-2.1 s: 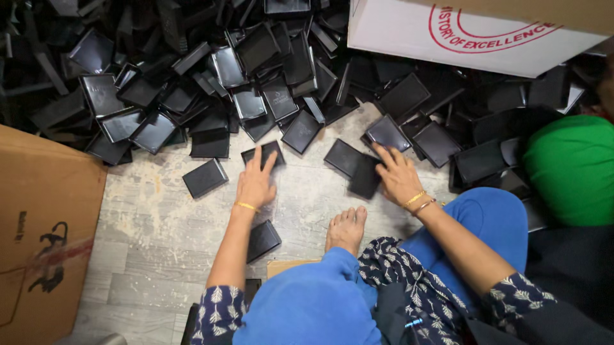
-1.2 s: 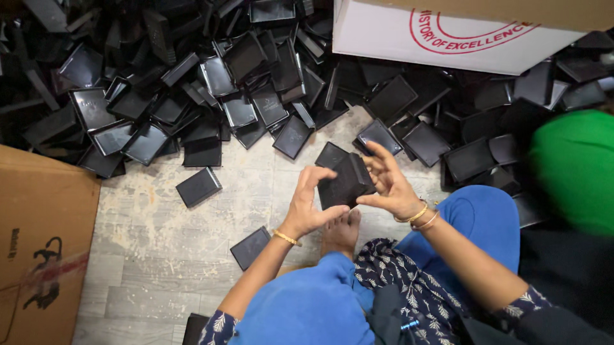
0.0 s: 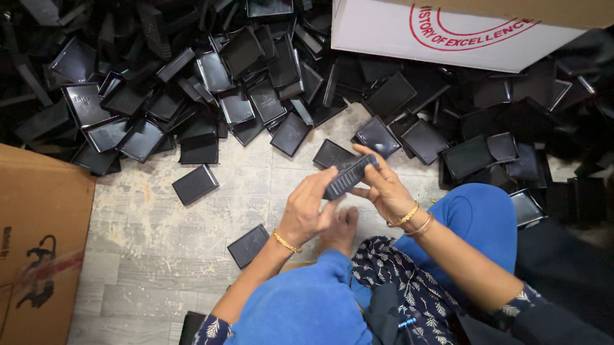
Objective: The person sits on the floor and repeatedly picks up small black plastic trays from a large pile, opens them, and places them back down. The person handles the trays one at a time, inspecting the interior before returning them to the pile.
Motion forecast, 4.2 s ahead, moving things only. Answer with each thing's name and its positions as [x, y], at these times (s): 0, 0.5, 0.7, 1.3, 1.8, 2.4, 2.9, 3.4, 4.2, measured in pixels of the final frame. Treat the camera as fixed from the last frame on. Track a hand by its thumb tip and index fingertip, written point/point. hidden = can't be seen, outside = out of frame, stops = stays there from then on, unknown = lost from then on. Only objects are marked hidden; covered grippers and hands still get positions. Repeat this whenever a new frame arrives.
black plastic tray: [248, 246] [248, 246] [260, 238] [288, 176] [330, 172] [337, 174] hidden hidden hidden
black ribbed plastic tray: [332, 155] [332, 155] [332, 155] [343, 180] [346, 170] [344, 164] hidden hidden hidden
black plastic tray: [195, 184] [195, 184] [195, 184] [195, 184] [195, 184] [195, 184] [195, 184] [208, 182] [326, 185]
left hand: [341, 201]/[333, 168] [289, 212]/[277, 180] [266, 264]/[256, 223] [308, 190]/[282, 149] [339, 212]/[329, 167] [324, 196]/[315, 166] [300, 177]/[279, 150] [208, 200]/[194, 167] [330, 209]/[327, 160]
right hand: [366, 170]/[359, 147] [515, 21]/[531, 21] [396, 111]/[409, 86] [340, 208]/[342, 153] [343, 207]/[348, 148] [368, 170]/[366, 152] [516, 43]/[544, 17] [408, 165]/[414, 141] [353, 189]/[367, 128]

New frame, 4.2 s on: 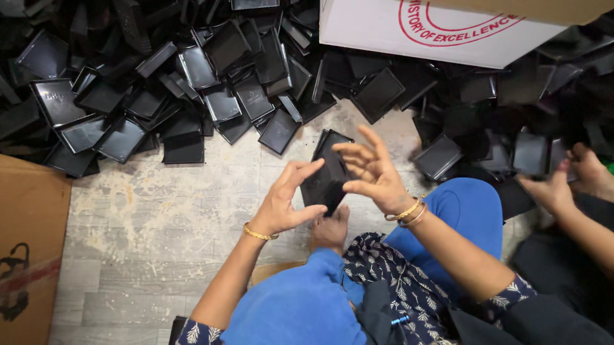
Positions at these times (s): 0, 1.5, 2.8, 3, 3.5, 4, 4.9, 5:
black plastic tray: [336, 153] [344, 161] [369, 164] [373, 165] [367, 174] [339, 199] [341, 186] [341, 186]
black ribbed plastic tray: hidden hidden hidden hidden [157, 141] [310, 163] [331, 183] [330, 186]
left hand: [324, 212]/[321, 161] [252, 146]/[246, 129] [174, 131]/[161, 117] [137, 130]/[107, 99] [179, 164]/[164, 156] [300, 172]/[303, 165] [331, 208]/[331, 179] [329, 213]/[331, 182]
right hand: [347, 190]/[361, 127] [364, 164]/[359, 153] [376, 180]/[382, 154] [376, 181]/[383, 153] [371, 190]/[377, 165] [360, 183]/[345, 165] [351, 185]/[343, 149] [353, 188]/[343, 150]

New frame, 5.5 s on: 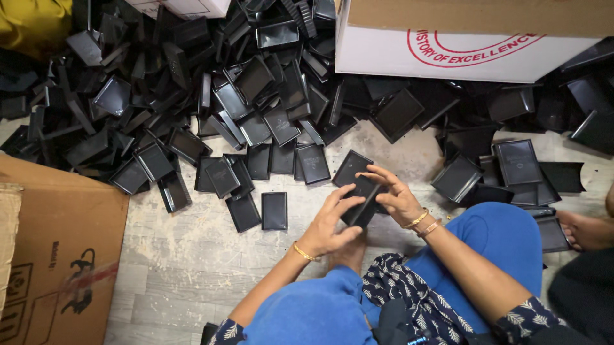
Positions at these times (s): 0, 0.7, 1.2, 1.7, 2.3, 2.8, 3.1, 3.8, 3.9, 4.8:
black plastic tray: [351, 168] [351, 168] [355, 175] [399, 155] [374, 193] [366, 191] [363, 192] [372, 188] stops
black plastic tray: [375, 195] [375, 195] [372, 198] [361, 187] [361, 187] hidden hidden hidden hidden hidden
black plastic tray: [313, 163] [313, 163] [317, 162] [329, 164] [330, 175] hidden hidden hidden hidden hidden
black plastic tray: hidden hidden hidden hidden hidden [308, 153] [333, 150] [388, 147] stops
left hand: [358, 233]/[359, 199] [323, 178]/[318, 157] [327, 183]/[322, 170] [332, 184]/[331, 162] [269, 181]/[259, 167] [309, 176]/[309, 166] [328, 177]/[327, 168] [281, 180]/[270, 162] [279, 179]/[271, 164] [291, 177]/[274, 151]
right hand: [378, 198]/[369, 167] [548, 21]/outside [379, 181]/[361, 166] [404, 171]/[417, 144] [374, 204]/[384, 168] [359, 200]/[367, 166] [362, 188]/[367, 162] [372, 181]/[375, 160] stops

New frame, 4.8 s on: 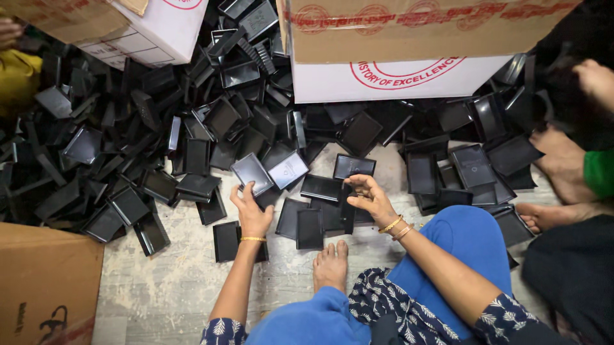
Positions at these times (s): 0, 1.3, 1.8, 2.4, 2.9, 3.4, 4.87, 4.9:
black plastic tray: [347, 206] [360, 205] [361, 206] [364, 234] [355, 218] [351, 214] [384, 229] [390, 233]
black plastic tray: hidden hidden hidden [342, 235] [338, 212] [344, 211] hidden hidden
left hand: [270, 206]/[250, 182] [198, 203]/[171, 188] [211, 212]/[202, 207] [341, 215]/[343, 202] [351, 218]/[326, 189] [358, 224]/[336, 188] [287, 214]/[279, 198] [281, 212]/[271, 197]
right hand: [351, 200]/[351, 179] [363, 200]/[361, 178] [365, 200]/[361, 180] [364, 217]/[343, 200] [363, 206]/[349, 185] [358, 212]/[350, 184] [366, 220]/[373, 211] [369, 228]/[376, 216]

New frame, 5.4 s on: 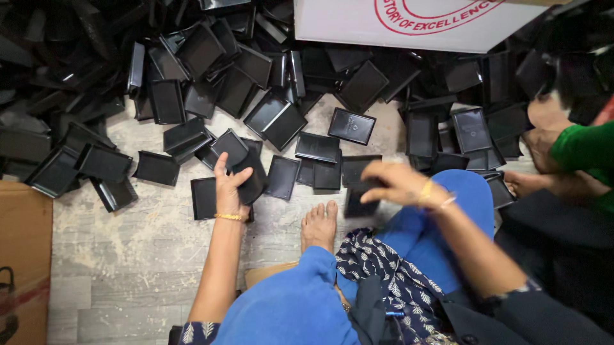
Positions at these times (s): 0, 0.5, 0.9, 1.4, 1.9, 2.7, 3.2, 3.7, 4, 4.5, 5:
black plastic tray: [249, 176] [243, 183] [244, 188] [236, 186] [235, 187] [241, 184] [289, 169] [338, 193] [334, 187] [343, 176] hidden
black ribbed plastic tray: hidden hidden hidden hidden hidden [375, 132] [354, 141] [352, 181] [348, 178] [349, 171] hidden
left hand: [249, 172]/[226, 152] [219, 176]/[236, 155] [204, 178]/[235, 147] [206, 175]/[228, 150] [208, 178]/[230, 155] [215, 174]/[235, 154] [291, 164]/[288, 134] [346, 195]/[342, 170] [342, 202]/[338, 175] [321, 190]/[321, 171] [237, 154]/[226, 145]
right hand: [361, 203]/[361, 180] [487, 45]/[536, 3] [418, 167]/[462, 128] [382, 108]/[388, 89] [383, 124]/[382, 107] [380, 159]/[375, 148] [367, 164]/[364, 153] [354, 192]/[350, 164] [347, 203]/[345, 154] [359, 182]/[354, 161] unknown

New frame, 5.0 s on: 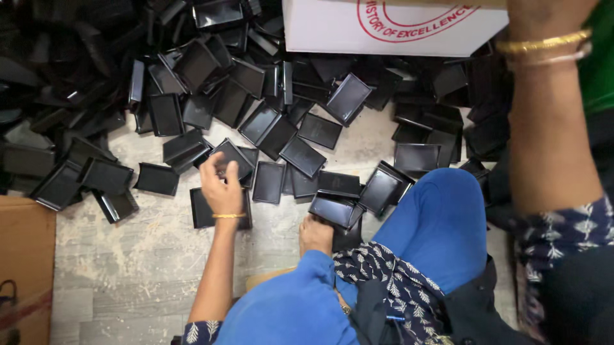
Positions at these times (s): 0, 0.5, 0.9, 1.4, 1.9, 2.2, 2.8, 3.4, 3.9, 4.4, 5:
black plastic tray: [339, 183] [338, 183] [348, 161] [357, 155] [329, 186] [331, 186] [337, 184] hidden hidden hidden hidden
black ribbed plastic tray: [117, 205] [117, 205] [117, 200] [153, 191] [316, 184] [324, 183] [329, 180] hidden hidden hidden hidden
black ribbed plastic tray: hidden hidden hidden hidden [141, 159] [141, 159] [141, 159] [141, 157] [153, 173] [185, 172] [318, 189]
black plastic tray: [333, 209] [333, 209] [333, 209] [333, 209] [333, 209] [333, 209] [333, 209] [333, 209] [327, 192] [328, 184] [335, 184]
left hand: [234, 162]/[224, 154] [191, 183]/[186, 181] [158, 201]/[128, 194] [174, 193]/[150, 188] [332, 206]/[307, 159] [337, 209]/[309, 166] [311, 195]/[317, 170] [171, 160]/[152, 147] [174, 191]/[157, 185] [192, 188]/[169, 168] [333, 211]/[315, 162]

